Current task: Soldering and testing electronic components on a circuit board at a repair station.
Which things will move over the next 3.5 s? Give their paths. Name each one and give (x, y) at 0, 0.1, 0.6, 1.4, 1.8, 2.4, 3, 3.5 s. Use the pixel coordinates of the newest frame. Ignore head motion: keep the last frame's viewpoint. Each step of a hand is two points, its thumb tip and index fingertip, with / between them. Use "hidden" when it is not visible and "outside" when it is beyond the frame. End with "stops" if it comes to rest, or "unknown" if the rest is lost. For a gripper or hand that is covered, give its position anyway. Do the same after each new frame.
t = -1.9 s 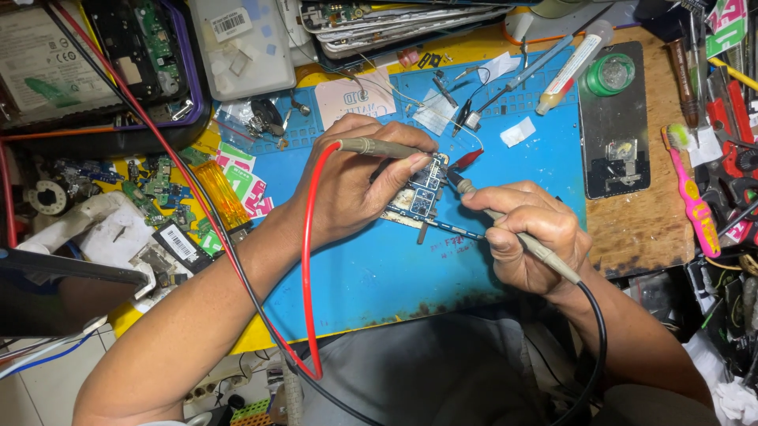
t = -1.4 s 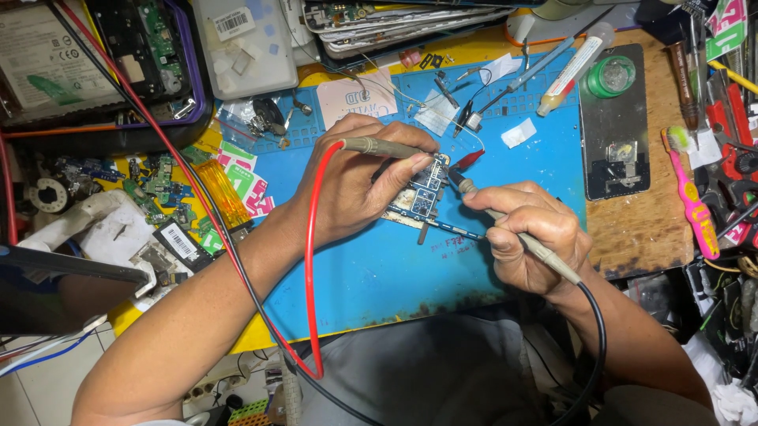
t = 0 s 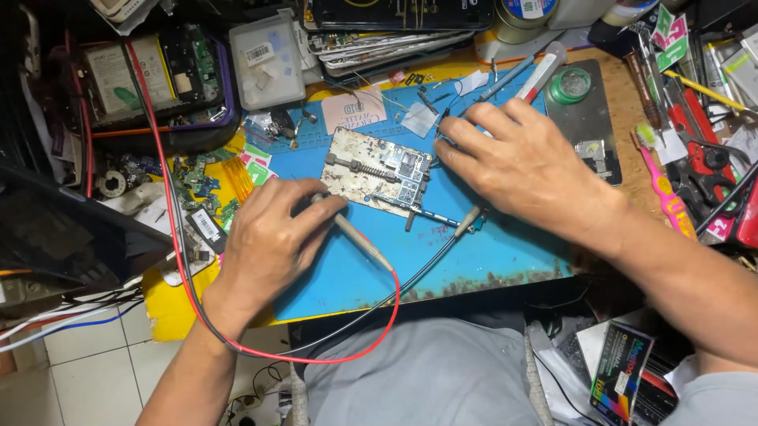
multimeter probe with red lead: (353, 233) (353, 232) (347, 216) (347, 216) (347, 216) (347, 216) (324, 191) (299, 163)
metal PCB holder with blue circuit board: (375, 173) (375, 173) (375, 173) (375, 173) (368, 165) (370, 166) (380, 160) (382, 137)
left hand: (335, 214)/(341, 198) (334, 217)/(339, 200) (306, 238)/(301, 211) (224, 274)/(231, 257) (183, 283)/(196, 253) (293, 248)/(300, 237) (377, 238)/(365, 234) (378, 212)/(389, 190)
right hand: (459, 151)/(442, 143) (458, 147)/(449, 145) (450, 149)/(447, 147) (458, 138)/(451, 116) (405, 228)/(401, 141) (409, 213)/(419, 162) (415, 210)/(441, 169) (416, 200)/(459, 166)

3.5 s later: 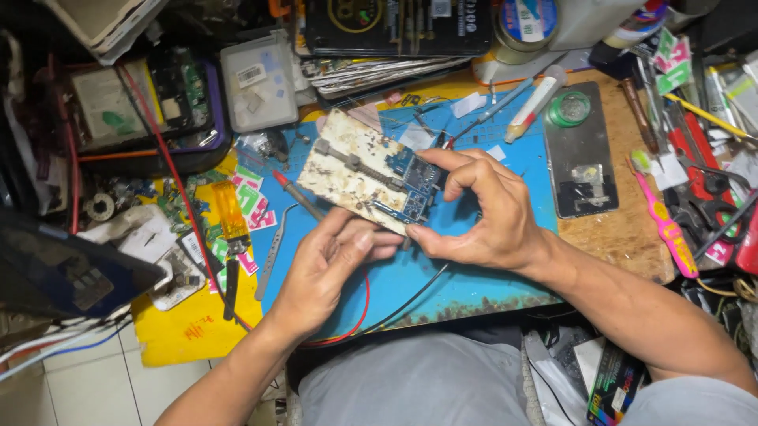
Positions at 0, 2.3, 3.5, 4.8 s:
metal PCB holder with blue circuit board: (370, 173) (377, 181) (346, 160) (351, 171)
small metal nippers: hidden hidden (425, 189) (408, 203)
left hand: (367, 241)/(380, 216) (361, 202)/(374, 177) (338, 193)/(336, 198) (341, 188)/(337, 201)

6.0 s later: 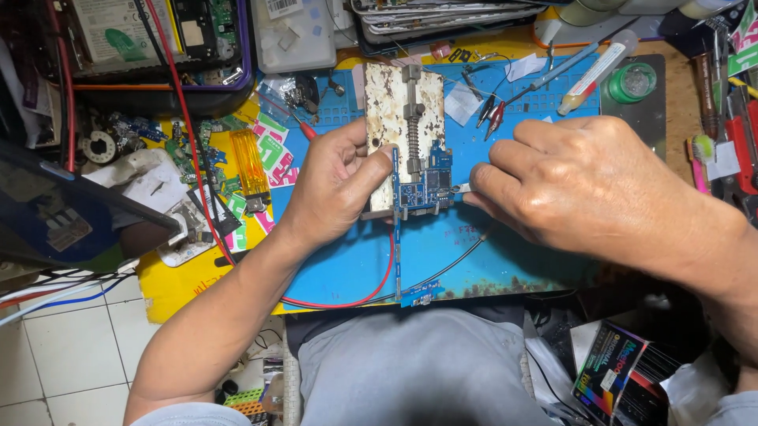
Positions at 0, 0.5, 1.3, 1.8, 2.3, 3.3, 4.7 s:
metal PCB holder with blue circuit board: (407, 140) (409, 144) (413, 147) (410, 141) (416, 141) (416, 145) (426, 153)
small metal nippers: (465, 188) (460, 191) (459, 197) (464, 194) (483, 193) (466, 197) (464, 208)
left hand: (395, 148)/(410, 144) (397, 158)/(406, 160) (401, 160)/(403, 168) (398, 155)/(414, 144) (401, 157)/(402, 167) (401, 159)/(398, 172) (411, 169)/(391, 184)
right hand: (469, 189)/(517, 189) (500, 167)/(513, 197) (506, 180)/(512, 206) (465, 190)/(519, 200) (475, 203)/(503, 201) (462, 197)/(510, 196) (496, 195)/(511, 206)

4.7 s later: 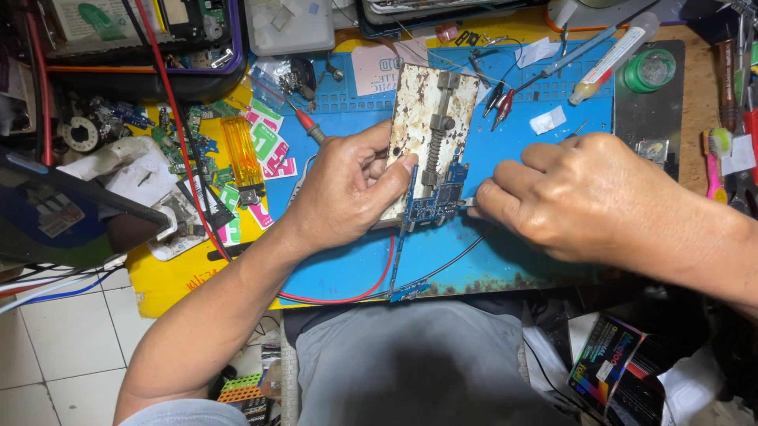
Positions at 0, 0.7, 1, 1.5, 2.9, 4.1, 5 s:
metal PCB holder with blue circuit board: (431, 144) (426, 141) (429, 143) (422, 137) (415, 121) (422, 128) (428, 135)
small metal nippers: (469, 202) (473, 200) (477, 202) (471, 195) (503, 191) (482, 194) (473, 195)
left hand: (415, 161)/(393, 177) (411, 153)/(414, 158) (412, 158)/(395, 173) (406, 150)/(399, 166) (401, 142)/(412, 131) (406, 148)/(410, 148) (411, 153)/(423, 143)
right hand: (503, 190)/(519, 201) (483, 189)/(521, 194) (473, 205)/(514, 201) (467, 195)/(517, 201) (488, 193)/(509, 188) (467, 200)/(487, 191) (468, 200)/(496, 192)

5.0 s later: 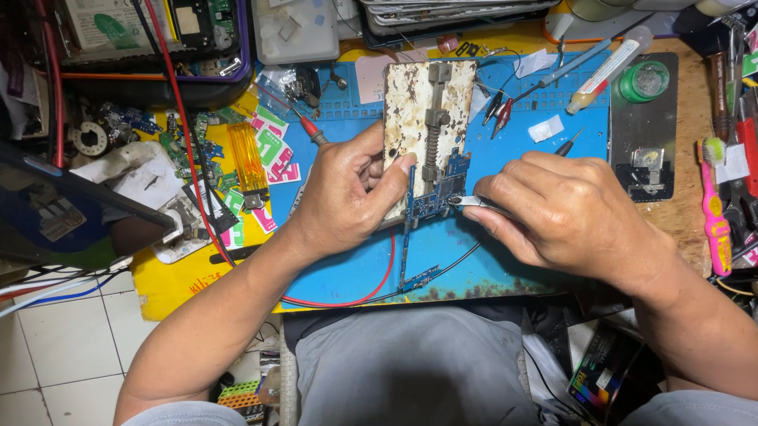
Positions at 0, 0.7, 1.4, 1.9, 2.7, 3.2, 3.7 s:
small metal nippers: (471, 201) (468, 209) (480, 209) (478, 204) (458, 209) (466, 213) (469, 211)
left hand: (411, 160)/(423, 151) (415, 164)/(399, 178) (412, 164)/(400, 173) (408, 162)/(390, 175) (407, 154)/(426, 150) (411, 163)/(405, 165) (407, 157)/(407, 167)
right hand: (466, 206)/(494, 199) (466, 213)/(494, 205) (464, 217)/(496, 222) (461, 213)/(491, 215) (470, 191)/(501, 213) (462, 223)/(500, 228) (466, 214)/(502, 215)

